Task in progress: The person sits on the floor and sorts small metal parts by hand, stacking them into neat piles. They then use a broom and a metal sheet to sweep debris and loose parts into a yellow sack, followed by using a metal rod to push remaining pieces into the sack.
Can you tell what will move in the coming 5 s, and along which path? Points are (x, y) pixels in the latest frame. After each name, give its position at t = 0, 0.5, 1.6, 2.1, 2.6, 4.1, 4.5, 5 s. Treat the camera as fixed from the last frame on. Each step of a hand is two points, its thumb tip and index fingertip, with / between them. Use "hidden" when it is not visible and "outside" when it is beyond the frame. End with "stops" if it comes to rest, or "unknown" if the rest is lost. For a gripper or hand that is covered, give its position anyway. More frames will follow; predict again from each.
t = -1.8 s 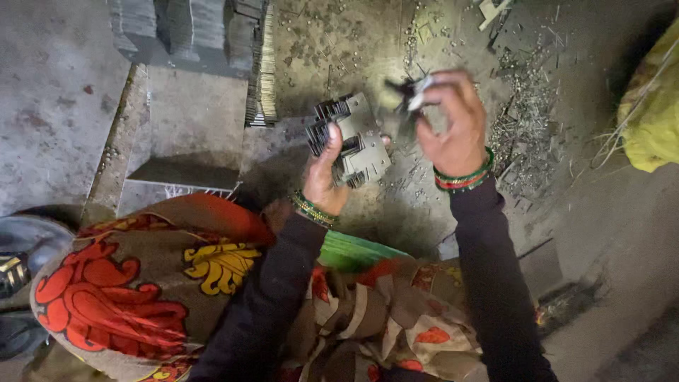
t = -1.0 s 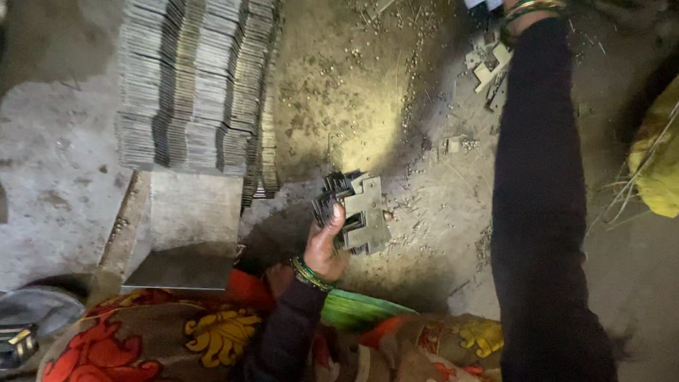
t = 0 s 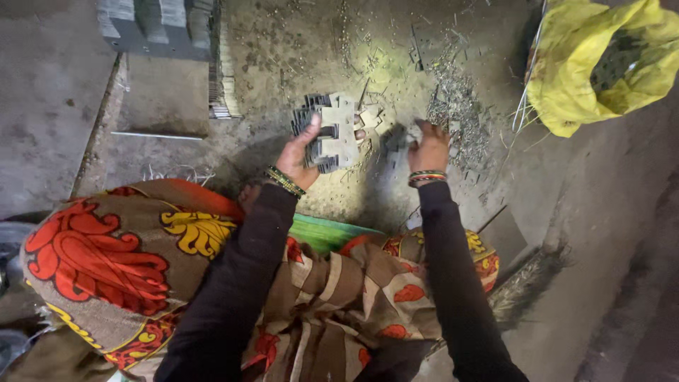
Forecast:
thick stack of E-shaped metal plates: (328, 132) (329, 130) (327, 134) (316, 123) (319, 124) (335, 131) (343, 138) (332, 127)
left hand: (314, 113)/(341, 109) (332, 125)/(338, 117) (308, 117)/(337, 112) (297, 109)/(325, 101) (309, 110)/(324, 106) (312, 109)/(343, 114) (323, 117)/(354, 119) (313, 111)/(339, 115)
right hand: (413, 139)/(417, 115) (417, 136)/(431, 126) (390, 134)/(393, 115) (401, 147)/(403, 119) (371, 134)/(380, 116) (382, 115)/(397, 75) (398, 131)/(418, 115) (404, 147)/(410, 128)

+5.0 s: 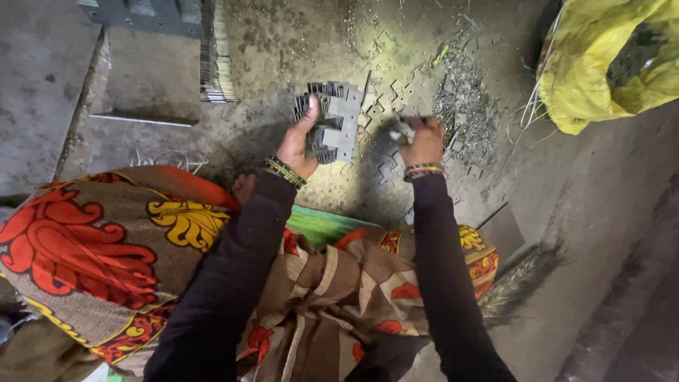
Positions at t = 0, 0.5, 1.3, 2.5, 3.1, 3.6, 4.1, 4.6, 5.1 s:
thick stack of E-shaped metal plates: (330, 121) (330, 127) (330, 121) (299, 165) (281, 160) (282, 152) (315, 140) (316, 143) (317, 145)
left hand: (310, 104)/(337, 109) (317, 102)/(342, 108) (304, 109)/(335, 100) (259, 147)/(301, 136) (242, 139)/(280, 128) (262, 141)/(278, 126) (315, 163)/(275, 107) (299, 171)/(299, 121) (304, 166)/(301, 111)
right hand: (401, 144)/(407, 125) (391, 119)/(401, 97) (362, 181)/(365, 168) (390, 126)/(391, 121) (420, 122)/(433, 119) (303, 172)/(316, 150) (328, 168)/(332, 129) (313, 169)/(344, 131) (314, 167)/(339, 129)

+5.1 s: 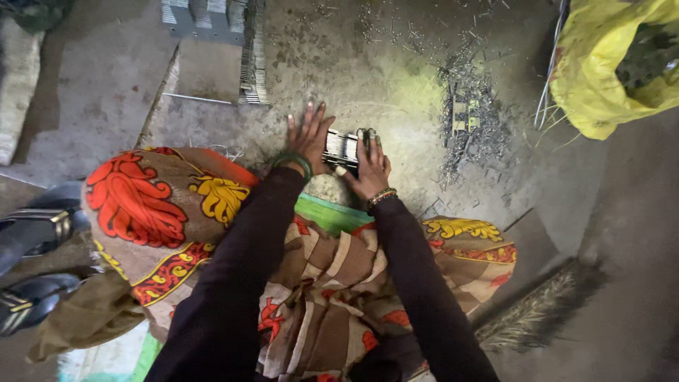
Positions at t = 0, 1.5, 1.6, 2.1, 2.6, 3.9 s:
thick stack of E-shaped metal plates: (344, 150) (330, 143) (327, 144) (336, 143) (340, 146) (202, 40)
left hand: (332, 167)/(330, 118) (312, 118)/(317, 65) (247, 43)/outside outside outside outside
right hand: (342, 171)/(364, 136) (336, 163)/(349, 123) (333, 162)/(345, 128) (337, 154)/(346, 144) (349, 150)/(344, 147) (216, 68)/outside

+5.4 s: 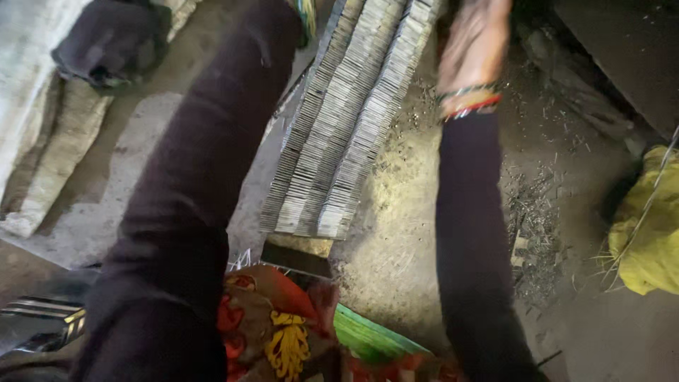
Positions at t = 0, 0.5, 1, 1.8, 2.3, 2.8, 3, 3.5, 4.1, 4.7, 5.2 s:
long thin metal rod: (666, 159) (666, 159) (666, 159) (666, 159) (666, 159) (666, 159) (634, 188) (583, 217) outside (601, 133) outside
small dark bunch of metal plates: hidden hidden (418, 188) (326, 251) hidden hidden hidden hidden hidden hidden hidden

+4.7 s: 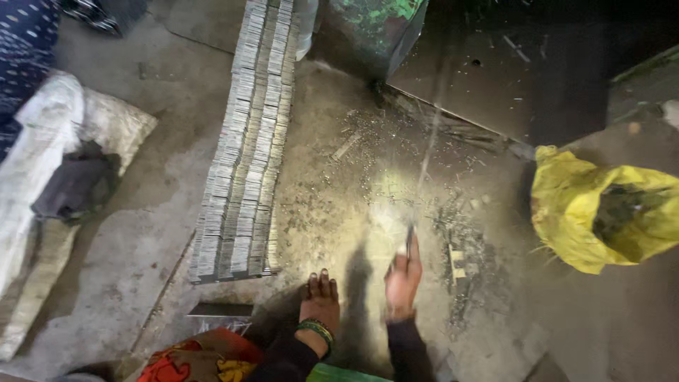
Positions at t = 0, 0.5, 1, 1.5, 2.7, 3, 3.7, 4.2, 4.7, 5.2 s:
long thin metal rod: (431, 143) (487, 23) (434, 114) (426, 303) (462, 274) (463, 316) (481, 301) (492, 270) (502, 241) (511, 215)
left hand: (333, 302)/(331, 277) (325, 307)/(323, 285) (325, 301)/(327, 278) (327, 317)/(320, 278) (332, 300)/(325, 276) (332, 335)/(326, 299) (332, 356)/(332, 315) (339, 315)/(328, 303) (337, 317)/(333, 309) (332, 294)/(326, 285)
right hand: (407, 237)/(418, 215) (461, 31)/(466, 31) (428, 208)/(434, 184) outside outside/(448, 369) outside (462, 358)/(456, 356) (394, 221)/(399, 208) (339, 244)/(352, 210) (347, 244)/(335, 225)

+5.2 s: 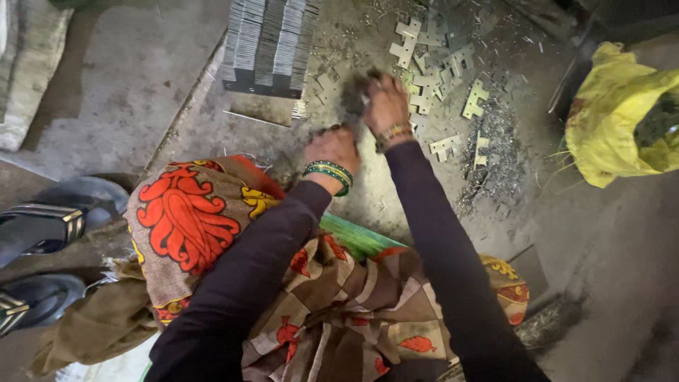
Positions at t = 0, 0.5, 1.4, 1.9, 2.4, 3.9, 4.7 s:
thin stack of E-shaped metal plates: hidden (334, 121) (374, 144) (373, 142) (370, 135) (361, 142) (380, 174)
left hand: (351, 147)/(344, 139) (343, 102)/(353, 116) (385, 138)/(391, 143) (382, 146)/(389, 138) (386, 135)/(386, 140) (365, 119)/(377, 142) (389, 140)/(395, 152)
right hand: (371, 106)/(363, 81) (403, 93)/(400, 76) (464, 161)/(460, 147) (428, 162)/(439, 147) (422, 161)/(433, 159) (401, 154)/(410, 139) (419, 175)/(431, 159)

